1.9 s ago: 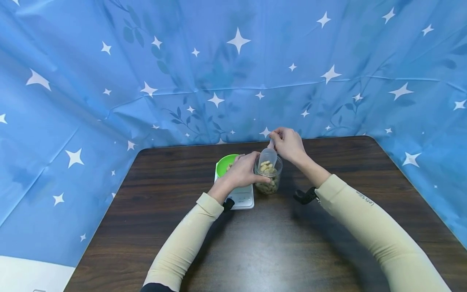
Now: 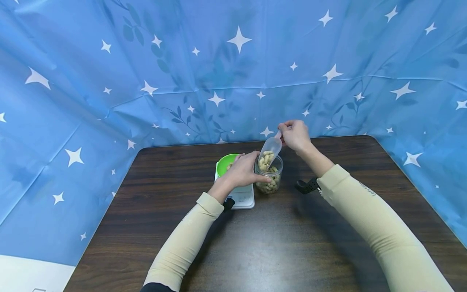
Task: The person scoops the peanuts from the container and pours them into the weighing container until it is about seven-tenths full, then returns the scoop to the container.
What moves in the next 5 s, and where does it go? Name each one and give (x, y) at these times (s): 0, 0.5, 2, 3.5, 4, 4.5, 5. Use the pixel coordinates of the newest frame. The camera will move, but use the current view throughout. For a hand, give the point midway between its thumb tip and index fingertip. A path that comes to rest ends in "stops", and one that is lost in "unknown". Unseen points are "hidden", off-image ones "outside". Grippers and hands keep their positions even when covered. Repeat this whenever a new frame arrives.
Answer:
translucent plastic scoop: (271, 149) (271, 151) (273, 143) (250, 148) (259, 147) (268, 144) (271, 148)
left hand: (271, 167) (271, 167) (255, 161) (236, 169) (236, 169) (242, 163) (257, 163)
right hand: (283, 126) (282, 130) (292, 127) (264, 125) (274, 122) (283, 118) (281, 124)

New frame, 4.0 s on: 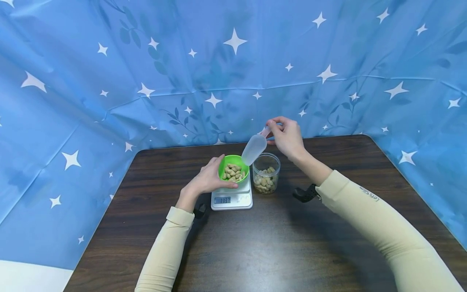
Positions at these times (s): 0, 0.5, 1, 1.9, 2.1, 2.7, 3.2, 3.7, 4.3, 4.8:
translucent plastic scoop: (255, 147) (265, 144) (267, 148) (266, 157) (266, 160) (266, 163) (267, 165) (265, 165) (267, 160) (266, 158)
left hand: (234, 169) (239, 163) (254, 163) (268, 165) stops
right hand: (270, 122) (279, 118) (277, 124) (264, 145) (262, 148) (262, 150) (263, 151) (264, 146) (269, 137) (271, 136)

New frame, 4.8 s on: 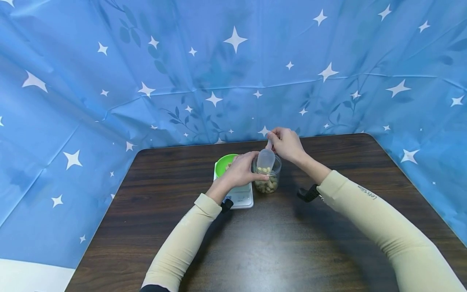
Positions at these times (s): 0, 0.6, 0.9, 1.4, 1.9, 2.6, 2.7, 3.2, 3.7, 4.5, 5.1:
translucent plastic scoop: (266, 157) (269, 154) (271, 151) (272, 149) (274, 148) (272, 141) (269, 142) (254, 145) (248, 149) (258, 145) (269, 144)
right hand: (272, 135) (279, 133) (283, 131) (287, 130) (292, 130) (291, 125) (289, 124) (272, 126) (264, 126) (275, 122) (285, 118)

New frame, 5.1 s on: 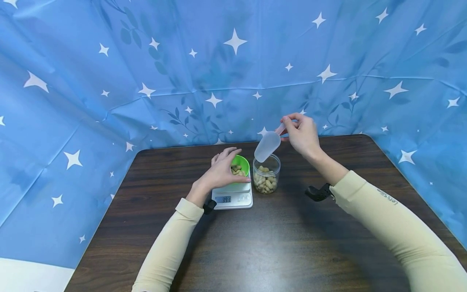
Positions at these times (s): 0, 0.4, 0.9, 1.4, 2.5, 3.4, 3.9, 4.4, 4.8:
translucent plastic scoop: (269, 144) (269, 150) (264, 159) (264, 162) (267, 155) (268, 155) (271, 151) (276, 149) (278, 149)
left hand: (249, 164) (260, 164) (266, 167) stops
right hand: (284, 119) (279, 127) (266, 145) (265, 149) (278, 131) (279, 134) (288, 131) (295, 131) (297, 132)

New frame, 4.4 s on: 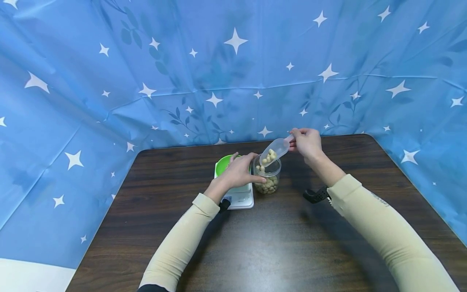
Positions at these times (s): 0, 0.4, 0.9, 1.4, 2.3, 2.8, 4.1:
translucent plastic scoop: (277, 149) (279, 149) (277, 147) (268, 146) (250, 148) (253, 146) (269, 160)
left hand: (267, 168) (267, 167) (255, 165) (237, 167) (234, 170) stops
right hand: (296, 131) (298, 132) (297, 129) (288, 129) (268, 128) (273, 124) (284, 137)

